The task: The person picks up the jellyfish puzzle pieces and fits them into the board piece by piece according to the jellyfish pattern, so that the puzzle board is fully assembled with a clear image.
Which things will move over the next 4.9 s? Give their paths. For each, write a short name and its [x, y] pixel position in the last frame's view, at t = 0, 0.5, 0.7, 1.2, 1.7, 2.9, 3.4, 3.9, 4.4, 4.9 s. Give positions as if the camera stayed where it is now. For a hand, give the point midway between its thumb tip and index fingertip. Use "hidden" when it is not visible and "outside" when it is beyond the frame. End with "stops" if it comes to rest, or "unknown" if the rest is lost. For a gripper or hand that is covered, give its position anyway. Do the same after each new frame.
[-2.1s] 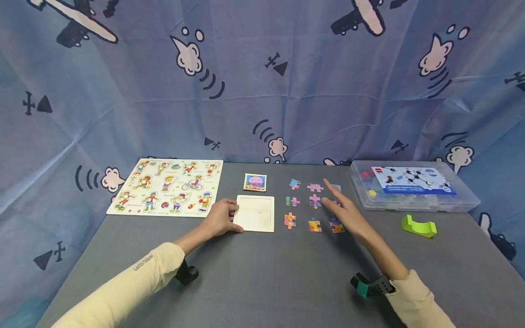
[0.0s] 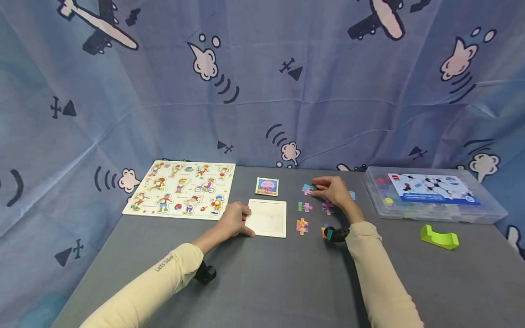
blue corner puzzle piece with pink tab: [308, 190] [307, 189] [307, 187] [307, 188] [309, 194] [301, 202] [299, 202] [290, 204] [279, 207] [269, 208]
right hand: [321, 187] [318, 187] [319, 186] [320, 186] [322, 191] [315, 198] [315, 198] [304, 201] [293, 203] [283, 204]

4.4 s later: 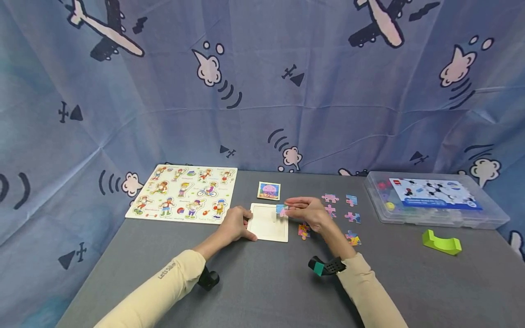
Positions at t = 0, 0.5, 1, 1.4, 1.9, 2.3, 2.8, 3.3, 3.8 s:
blue corner puzzle piece with pink tab: [281, 210] [271, 211] [263, 212] [258, 210] stops
right hand: [295, 207] [285, 208] [276, 209] [270, 209] [271, 209] [271, 209] [272, 208] [286, 201] [308, 196]

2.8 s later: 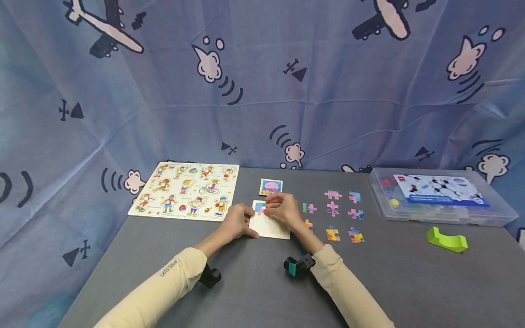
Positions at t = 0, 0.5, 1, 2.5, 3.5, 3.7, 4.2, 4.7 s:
pink edge puzzle piece: [333, 195] [333, 195] [333, 195] [333, 195] [332, 191] [331, 192] [328, 195] [319, 196]
right hand: [274, 206] [288, 198] [310, 193] [345, 193] [344, 191] [343, 191] [343, 194] [334, 196]

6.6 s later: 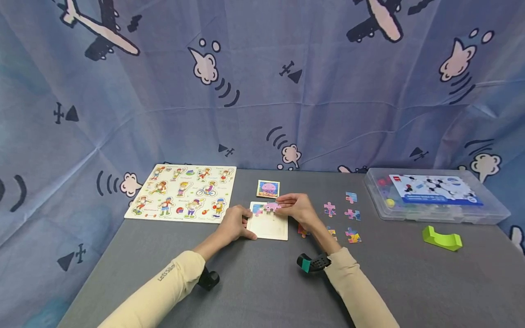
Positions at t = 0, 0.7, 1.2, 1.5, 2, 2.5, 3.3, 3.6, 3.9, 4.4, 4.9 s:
right hand: [285, 206] [280, 209] [280, 209] [281, 209] [281, 208] [296, 198] [342, 194] [355, 193] stops

